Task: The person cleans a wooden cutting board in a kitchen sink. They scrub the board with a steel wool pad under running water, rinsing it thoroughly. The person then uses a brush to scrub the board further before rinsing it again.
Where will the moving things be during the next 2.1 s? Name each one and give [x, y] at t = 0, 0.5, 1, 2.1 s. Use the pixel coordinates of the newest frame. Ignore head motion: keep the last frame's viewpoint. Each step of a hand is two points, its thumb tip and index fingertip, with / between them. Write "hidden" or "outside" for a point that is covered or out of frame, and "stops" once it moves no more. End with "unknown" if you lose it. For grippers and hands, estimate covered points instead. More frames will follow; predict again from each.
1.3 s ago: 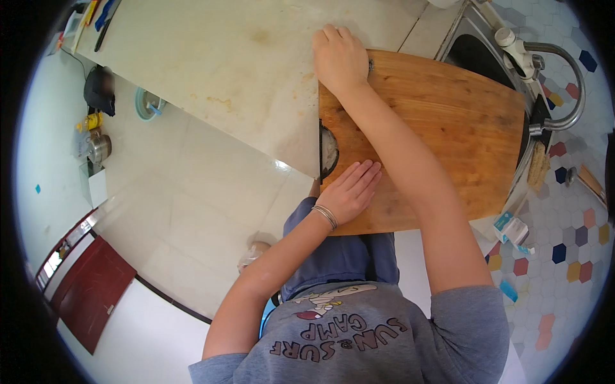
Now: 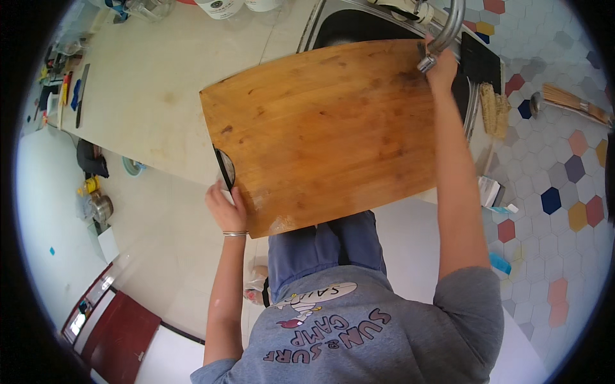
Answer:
wooden cutting board: [325, 134] [329, 136] [313, 159] [317, 160]
steel wool pad: [424, 50] [401, 66] [376, 84] [378, 74]
left hand: [235, 188]/[227, 182] [223, 200]/[233, 201] [204, 232]/[214, 229] [203, 240]/[215, 240]
right hand: [425, 38]/[428, 48] [424, 13]/[427, 10] [378, 62]/[370, 66] [372, 73]/[373, 65]

